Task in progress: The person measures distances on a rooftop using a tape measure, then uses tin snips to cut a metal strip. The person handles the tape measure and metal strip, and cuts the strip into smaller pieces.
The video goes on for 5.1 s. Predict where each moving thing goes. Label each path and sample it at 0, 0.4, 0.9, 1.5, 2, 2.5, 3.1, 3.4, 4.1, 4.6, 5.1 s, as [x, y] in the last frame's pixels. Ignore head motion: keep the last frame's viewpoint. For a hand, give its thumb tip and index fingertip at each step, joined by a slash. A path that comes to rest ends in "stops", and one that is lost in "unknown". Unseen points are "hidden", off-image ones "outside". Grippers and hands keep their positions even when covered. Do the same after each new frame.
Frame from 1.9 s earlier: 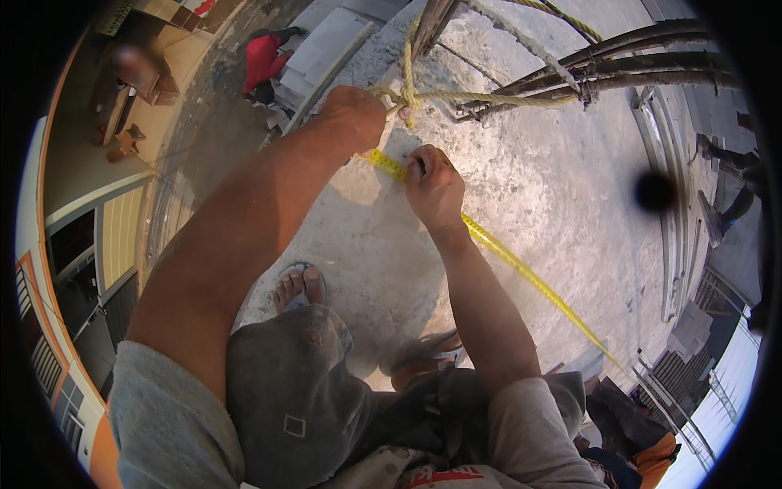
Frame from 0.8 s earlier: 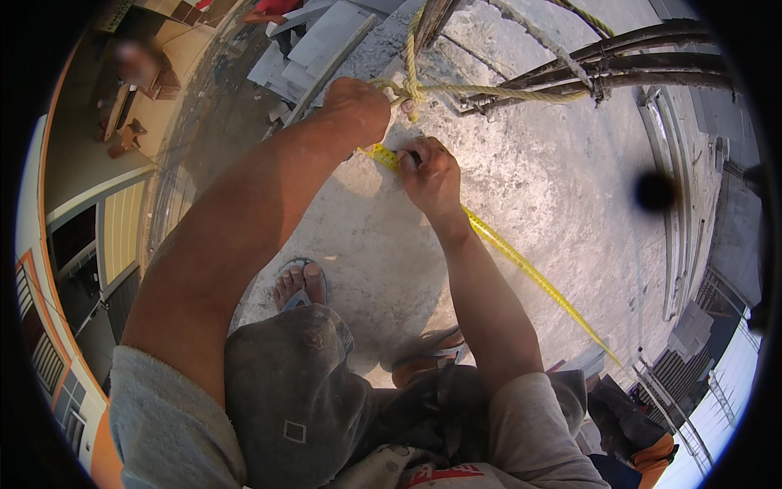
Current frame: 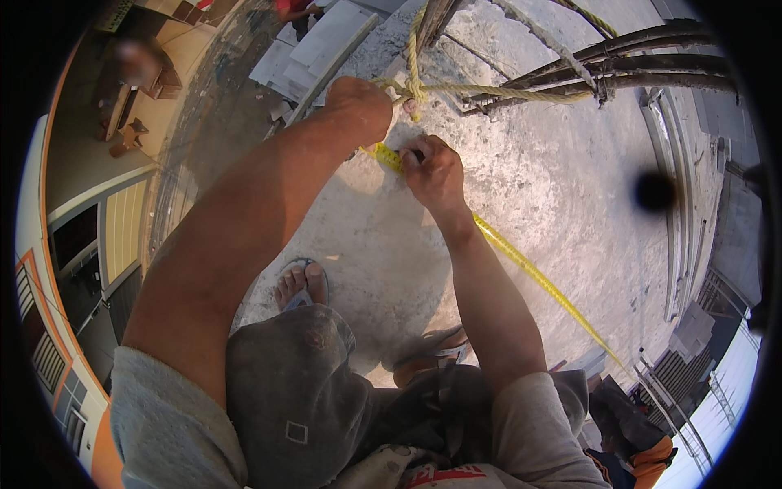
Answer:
red and black tape measure with yellow blade: [384, 155] [382, 155] [381, 154] [386, 155] [384, 153] [303, 198] [304, 201] [303, 210] [301, 214] [304, 231] [305, 230]
left hand: [362, 138]/[357, 123] [362, 139]/[357, 124] [361, 141]/[361, 124] [361, 138]/[360, 124] [361, 140]/[359, 125] [330, 206]/[317, 182] [327, 215]/[319, 190] [325, 227]/[316, 203] [320, 228]/[315, 207] [319, 243]/[318, 223] [322, 239]/[323, 222]
right hand: [407, 153]/[407, 150] [408, 150]/[408, 149] [421, 134]/[420, 131] [409, 150]/[408, 149] [418, 133]/[421, 131] [401, 160]/[401, 160] [410, 150]/[412, 148] [392, 179]/[390, 169] [396, 170]/[396, 167] [407, 152]/[411, 151] [384, 195]/[384, 191]

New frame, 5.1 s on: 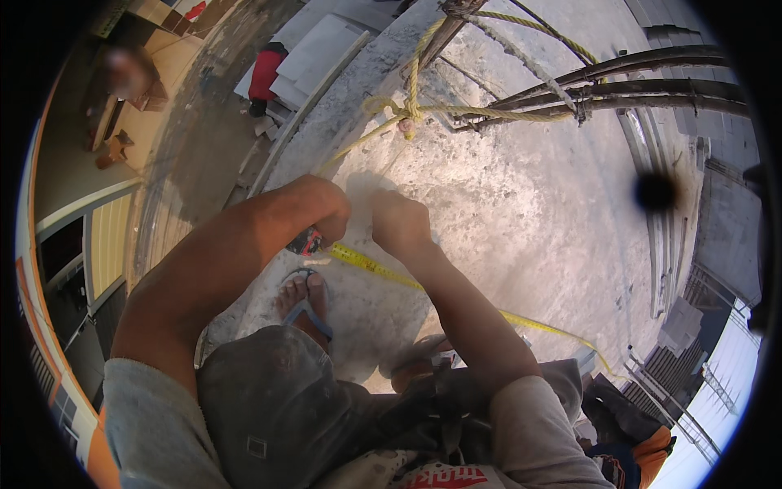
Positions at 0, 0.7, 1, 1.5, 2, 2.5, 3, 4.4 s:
red and black tape measure with yellow blade: [305, 241] [310, 241] [313, 241] [313, 242] [303, 236] [285, 253] [315, 257] [320, 247]
left hand: [323, 250]/[322, 233] [327, 247]/[324, 232] [328, 248]/[326, 231] [329, 250]/[328, 234] [324, 251]/[318, 232] [318, 272]/[312, 266] [336, 281]/[332, 259] [347, 266]/[348, 230]
right hand: [380, 208]/[380, 203] [382, 204]/[380, 195] [401, 175]/[404, 177] [395, 180]/[394, 172] [429, 208]/[420, 194] [470, 310]/[476, 309] [456, 307]/[456, 306] [452, 291]/[453, 288]

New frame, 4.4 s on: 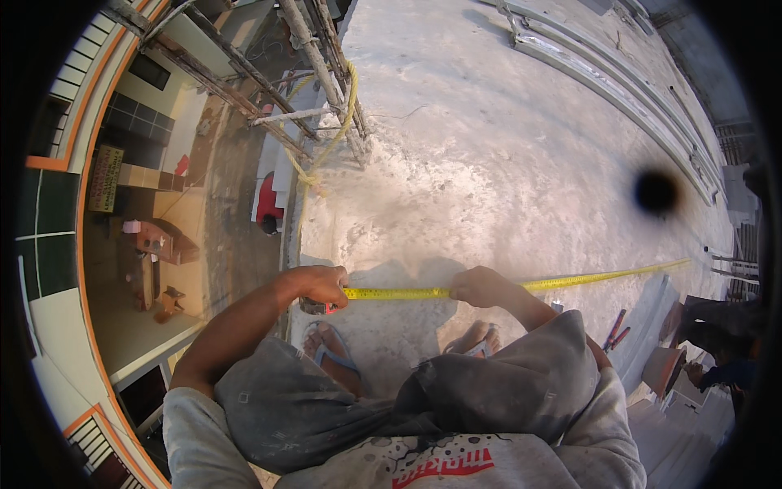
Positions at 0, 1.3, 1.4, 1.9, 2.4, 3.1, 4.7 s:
red and black tape measure with yellow blade: [319, 303] [317, 297] [326, 297] [318, 293] [324, 284] [526, 404] hidden
left hand: [339, 308]/[339, 283] [338, 301]/[338, 273] [346, 300]/[346, 272] [337, 297]/[340, 272] [354, 287]/[348, 261] [561, 398]/[527, 362] unknown
right hand: [453, 294]/[457, 291] [443, 282]/[446, 277] [440, 267]/[445, 258] [620, 227]/[626, 231] [597, 214]/[595, 209] [608, 347]/[586, 331] unknown

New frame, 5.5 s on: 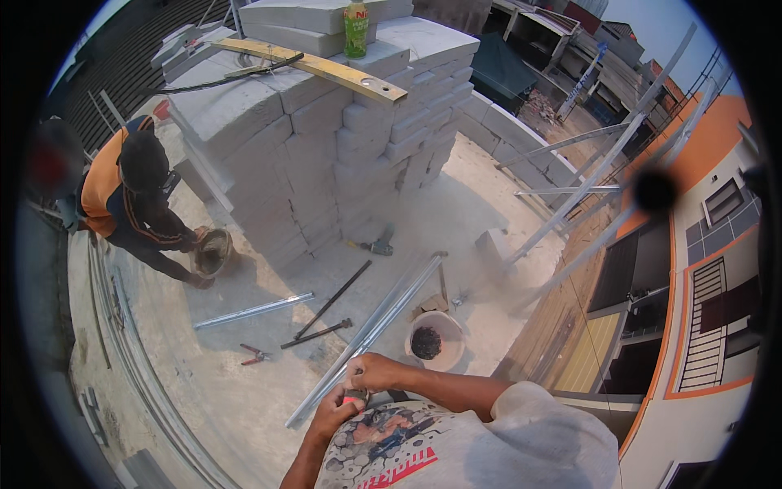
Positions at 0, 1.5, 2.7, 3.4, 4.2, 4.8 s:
red and black tape measure with yellow blade: [354, 396] [195, 115] [228, 98] [220, 107] stops
left hand: [360, 403]/[360, 387] [248, 375]/[256, 373] [317, 478]/[322, 475] [318, 470]/[321, 469] [322, 482]/[327, 479] outside
right hand: [345, 382]/[351, 383] [226, 116]/[230, 83] [231, 78]/[253, 70] [380, 317]/[383, 309] [289, 360]/[297, 349] [261, 379]/[269, 368]

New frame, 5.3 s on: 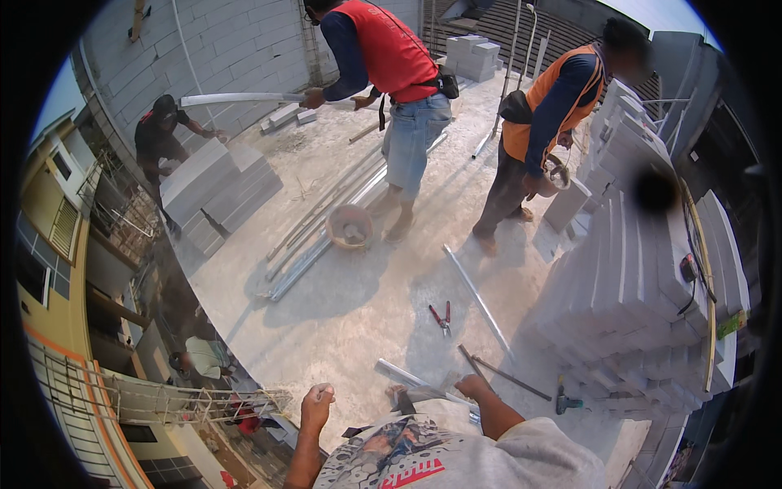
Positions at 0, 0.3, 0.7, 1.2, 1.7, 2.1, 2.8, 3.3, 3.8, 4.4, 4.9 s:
left hand: [331, 390]/[331, 388] [323, 411]/[325, 411] [353, 428]/[355, 426] [352, 414]/[353, 414] [365, 395]/[363, 397] [373, 367]/[365, 366] [375, 378]/[368, 376] [390, 384]/[384, 384] [407, 404]/[400, 402] [476, 423]/[464, 422] [430, 416]/[420, 418]
right hand: [454, 383]/[463, 388] [451, 392]/[461, 391] [487, 423]/[494, 427] [469, 381]/[475, 382] [469, 394]/[475, 397] [457, 396]/[458, 401] [463, 406]/[464, 410] [441, 487]/outside outside [543, 486]/[538, 488] [520, 474]/[518, 477]

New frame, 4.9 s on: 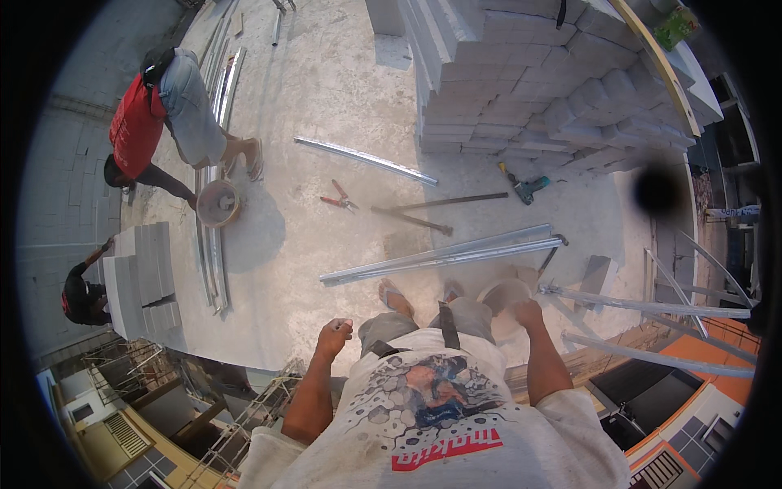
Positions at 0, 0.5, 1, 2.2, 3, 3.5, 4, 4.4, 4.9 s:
red-handled tin snips: [340, 199] [340, 199] [340, 199] [339, 210] [222, 303] [214, 263] [280, 208] [256, 219] [232, 230]
left hand: [348, 321]/[349, 325] [277, 333]/[284, 334] [173, 317]/[181, 320] [312, 313]/[311, 319] [242, 299]/[238, 286] [192, 275]/[192, 266] [53, 227]/[56, 222] unknown
right hand: [511, 306]/[514, 308] [426, 250]/[434, 250] [322, 196]/[330, 195] [342, 219]/[353, 212] [214, 297]/[195, 284] [228, 289]/[229, 254] [282, 242]/[299, 225] [243, 248]/[255, 230] [246, 244]/[256, 227]

